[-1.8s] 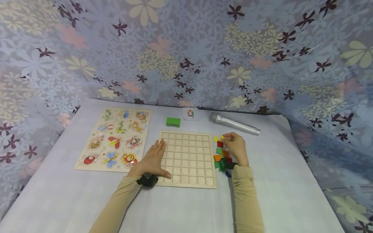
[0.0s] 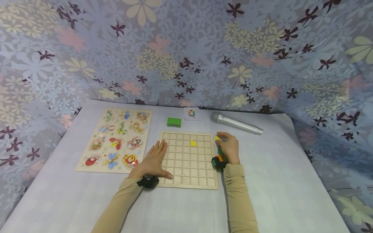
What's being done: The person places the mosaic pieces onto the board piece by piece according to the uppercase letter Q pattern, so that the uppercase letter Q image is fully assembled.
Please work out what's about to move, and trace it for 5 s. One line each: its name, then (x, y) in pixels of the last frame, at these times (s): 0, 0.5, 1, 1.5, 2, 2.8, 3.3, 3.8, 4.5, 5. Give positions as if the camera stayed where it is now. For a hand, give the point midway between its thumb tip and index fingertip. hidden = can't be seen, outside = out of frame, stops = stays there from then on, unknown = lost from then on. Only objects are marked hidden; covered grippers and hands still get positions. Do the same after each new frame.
yellow quarter-circle tile: (217, 138) (217, 139) (212, 138) (185, 138) (178, 143) stops
red square tile: (221, 145) (221, 145) (221, 145) (221, 145) (221, 145) (221, 145) (222, 146) (208, 137) (187, 141) (187, 142)
right hand: (221, 136) (219, 137) (217, 135) (192, 136) (185, 142) (227, 139) (225, 144) (215, 136) (193, 139) (192, 139)

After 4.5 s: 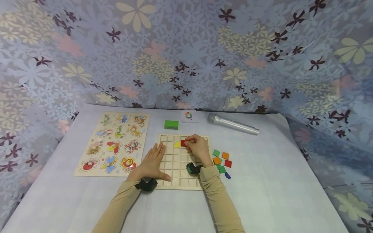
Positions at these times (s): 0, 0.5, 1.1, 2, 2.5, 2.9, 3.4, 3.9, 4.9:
red square tile: (228, 164) (228, 164) (228, 164) (228, 164) (223, 157) (215, 153) (215, 151) (217, 150) (186, 162)
orange square tile: (226, 155) (226, 155) (226, 155) (226, 155) (223, 151) (221, 147) (218, 142) stops
right hand: (190, 141) (189, 140) (190, 141) (239, 148) (229, 155) (220, 152) (220, 151) (220, 152) (193, 159)

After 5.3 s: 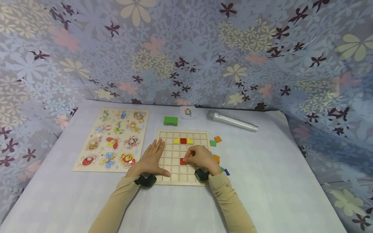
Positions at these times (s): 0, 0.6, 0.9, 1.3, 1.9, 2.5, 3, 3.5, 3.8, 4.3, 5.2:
orange square tile: (218, 139) (218, 141) (219, 141) (221, 140) (223, 143) (200, 138) (180, 145) (176, 147) stops
orange square tile: (217, 159) (217, 159) (217, 159) (217, 159) (217, 159) (217, 159) (217, 159) (217, 159) (217, 159) (217, 159) (213, 147)
right hand: (189, 159) (204, 141) (222, 138) (222, 138) (227, 140) (208, 137) (186, 143) (184, 144) (185, 143) (220, 144) (219, 144)

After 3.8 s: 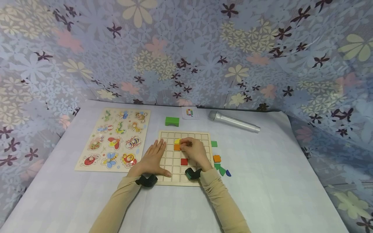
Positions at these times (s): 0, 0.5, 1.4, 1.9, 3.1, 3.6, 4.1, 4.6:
orange square tile: (217, 159) (217, 159) (215, 148) (209, 146) (177, 154) stops
right hand: (186, 143) (222, 144) (221, 145) (214, 142) (181, 151) (209, 138) (222, 141) (221, 143)

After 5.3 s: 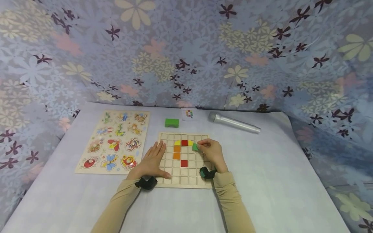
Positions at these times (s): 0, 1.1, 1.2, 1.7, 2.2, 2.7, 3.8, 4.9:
green square tile: (216, 158) (216, 158) (216, 158) (216, 152) (211, 149) (193, 156) stops
green quarter-circle tile: (217, 167) (217, 167) (217, 167) (217, 167) (217, 167) (217, 167) (217, 167) (216, 158)
right hand: (203, 145) (223, 151) (222, 152) (221, 152) (217, 148) (199, 154) (223, 161) (219, 155)

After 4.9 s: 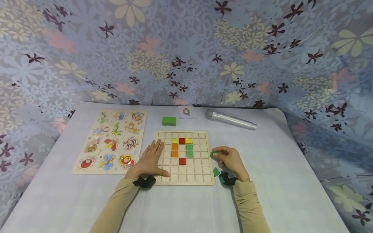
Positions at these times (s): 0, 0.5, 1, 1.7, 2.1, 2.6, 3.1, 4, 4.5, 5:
green quarter-circle tile: (213, 155) (192, 160) stops
green quarter-circle tile: (216, 172) (216, 172) (216, 172) (216, 172) (216, 172) (214, 160) (214, 143) (175, 158) (175, 161) (176, 161)
right hand: (216, 152) (198, 157) (195, 158) (211, 158) (221, 165) (219, 156) (217, 142) (180, 155) (180, 159) (191, 149)

